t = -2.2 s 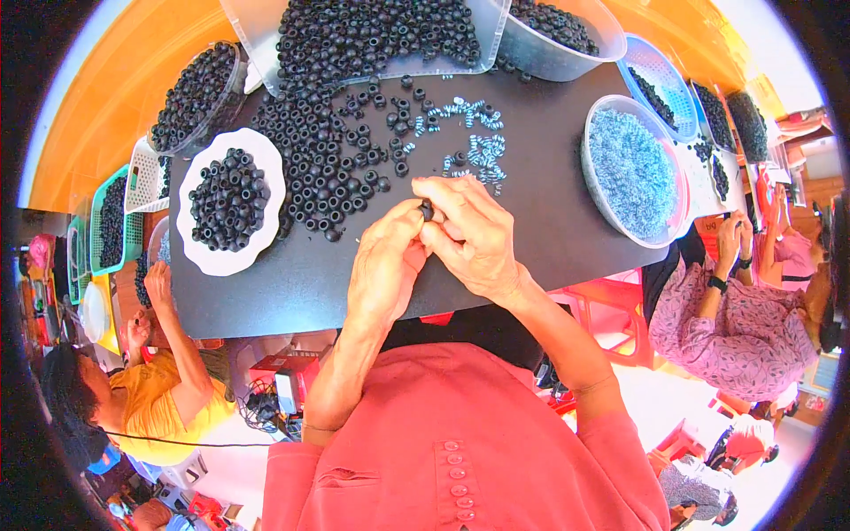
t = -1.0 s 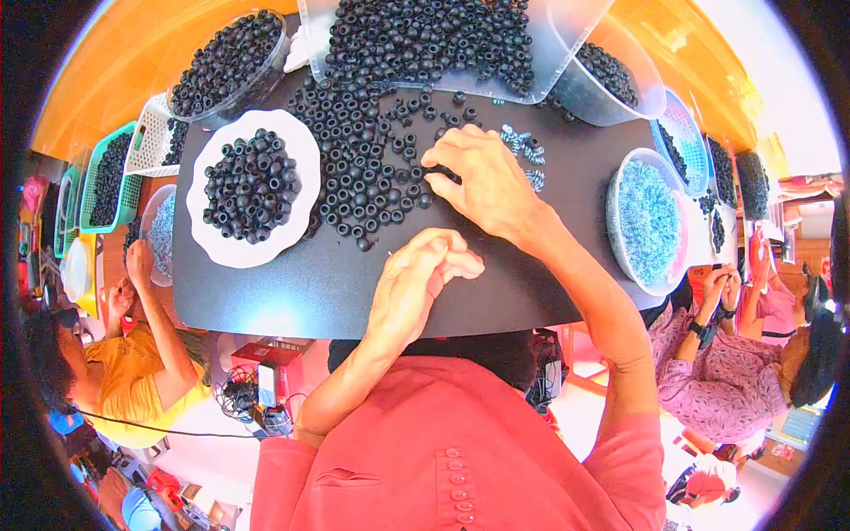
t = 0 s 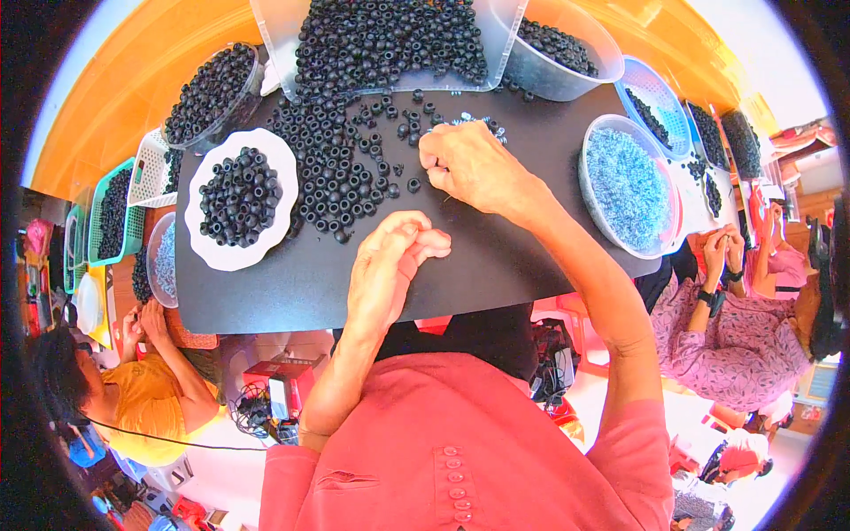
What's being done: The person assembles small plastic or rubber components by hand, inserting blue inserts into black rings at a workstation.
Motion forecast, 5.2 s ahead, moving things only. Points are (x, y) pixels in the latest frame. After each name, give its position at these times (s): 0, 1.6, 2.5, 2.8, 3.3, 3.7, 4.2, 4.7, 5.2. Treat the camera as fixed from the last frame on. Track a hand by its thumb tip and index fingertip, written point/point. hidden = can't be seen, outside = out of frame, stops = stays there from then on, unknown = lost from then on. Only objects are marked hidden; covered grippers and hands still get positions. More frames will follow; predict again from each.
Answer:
black ring: hidden (430, 228) (425, 230) (424, 226) (441, 241) (431, 237) (420, 229) stops
left hand: (406, 227)/(426, 225) (414, 229)/(427, 220) (421, 234)/(427, 224) (418, 232)/(424, 220) (435, 248)/(439, 235) (430, 246)/(432, 235) (417, 236)/(423, 226) (424, 239)/(430, 226) (414, 237)/(432, 222)
right hand: (438, 167)/(437, 160) (437, 240)/(433, 219) (445, 176)/(438, 164) (441, 217)/(431, 210) (438, 207)/(433, 202) (403, 166)/(399, 156) (433, 226)/(426, 221) (446, 227)/(433, 222) (439, 239)/(430, 219)

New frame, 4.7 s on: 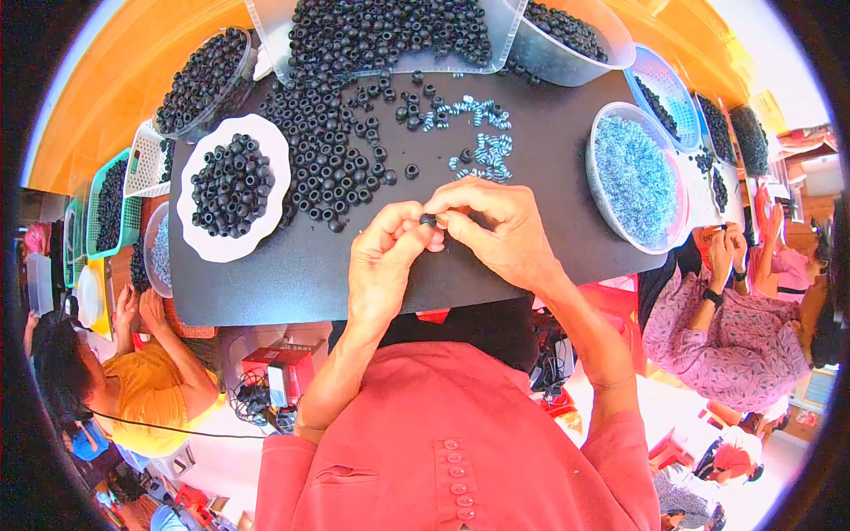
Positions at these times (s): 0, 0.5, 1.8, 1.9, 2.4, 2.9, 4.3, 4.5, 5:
black ring: hidden hidden hidden hidden (411, 163) (418, 167) (434, 217) stops
left hand: (423, 227)/(429, 214) (413, 225)/(431, 210) (401, 217)/(423, 206) (407, 217)/(429, 209) (407, 216)/(428, 209) (405, 216)/(425, 206) (428, 223)/(437, 214) stops
right hand: (446, 215)/(433, 210) (438, 227)/(429, 207) (517, 42)/(525, 26) (449, 94)/(440, 84) (442, 130)/(433, 127) (421, 178)/(419, 162) (468, 138)/(458, 129) (456, 143)/(446, 133) (446, 219)/(433, 208)

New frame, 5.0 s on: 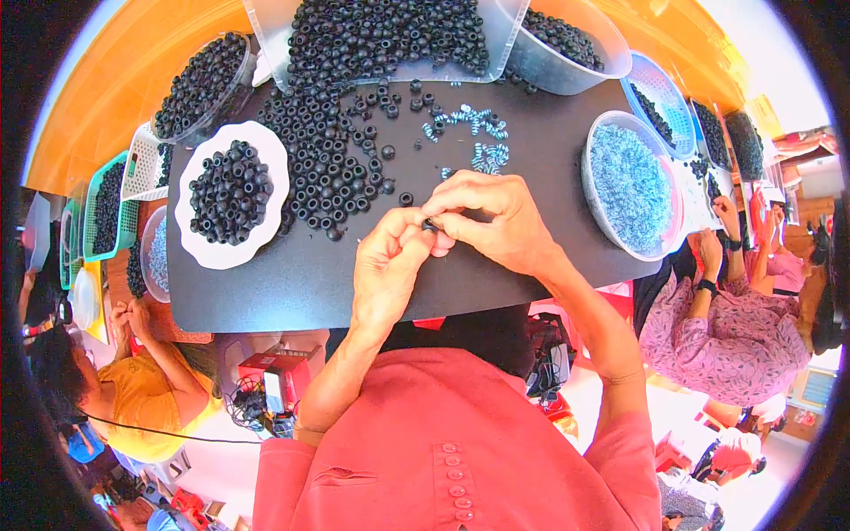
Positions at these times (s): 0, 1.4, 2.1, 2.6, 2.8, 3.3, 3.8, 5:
left hand: (428, 232)/(436, 220) (416, 234)/(424, 226) (414, 239)/(424, 229) (423, 241)/(434, 227) (421, 239)/(432, 217) (421, 239)/(434, 226) (413, 233)/(430, 220) (402, 222)/(415, 212)
right hand: (444, 229)/(431, 218) (437, 215)/(426, 207) (436, 228)/(426, 216) (438, 233)/(425, 218) (438, 239)/(427, 217) (431, 245)/(426, 223) (428, 235)/(426, 207) (443, 188)/(435, 171)

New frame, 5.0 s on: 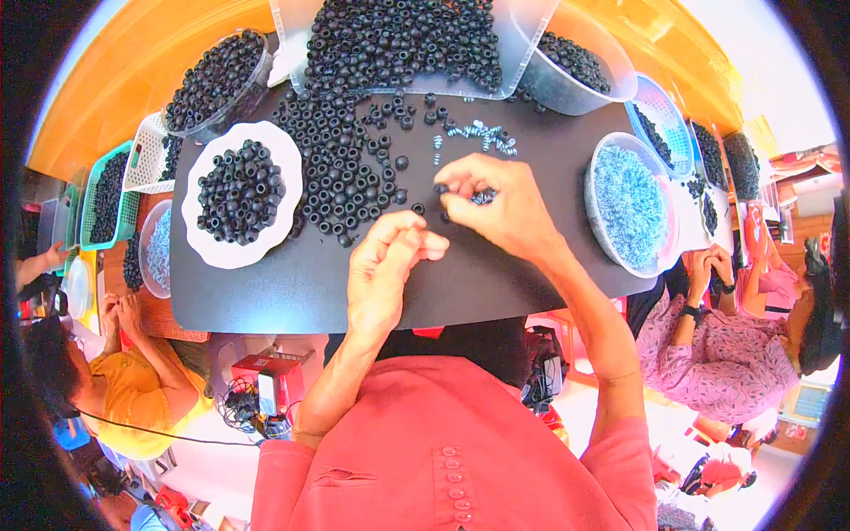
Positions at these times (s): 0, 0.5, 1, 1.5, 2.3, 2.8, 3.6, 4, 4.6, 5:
black ring: (441, 189) (433, 238) (431, 237) (429, 239) (429, 234) (423, 234) (423, 234) (418, 234) (423, 244) (416, 235)
left hand: (411, 232)/(424, 223) (416, 240)/(424, 227) (413, 237)/(430, 222) (414, 242)/(434, 226) (421, 241)/(422, 215) (418, 240)/(425, 227) (416, 237)/(427, 227) (417, 237)/(426, 223) (422, 248)/(426, 240) (413, 241)/(420, 229)
right hand: (451, 200)/(444, 183) (444, 249)/(447, 237) (432, 251)/(426, 225) (433, 253)/(428, 226) (437, 248)/(439, 231) (438, 162)/(442, 149) (437, 232)/(432, 223) (434, 230)/(425, 225) (401, 170)/(390, 165) (419, 216)/(419, 215)

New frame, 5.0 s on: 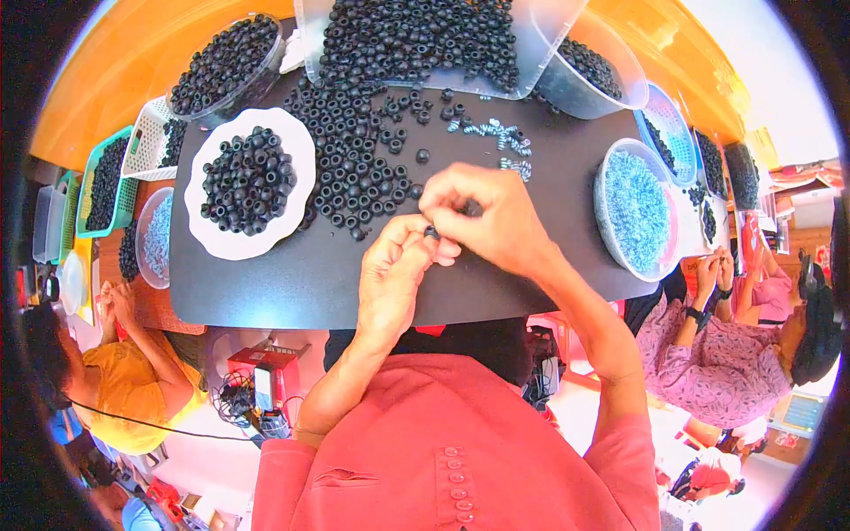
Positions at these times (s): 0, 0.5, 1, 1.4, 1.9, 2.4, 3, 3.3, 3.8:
black ring: (432, 232) (437, 234) (439, 236) (443, 238) (445, 238) (446, 241) (614, 59) hidden hidden
right hand: (437, 213)/(436, 211) (457, 233)/(445, 225) (454, 234)/(443, 229) (457, 233)/(450, 230) (450, 253)/(445, 226) (444, 257)/(444, 229) (603, 68)/(608, 59) (506, 166)/(505, 153) (467, 226)/(463, 207)

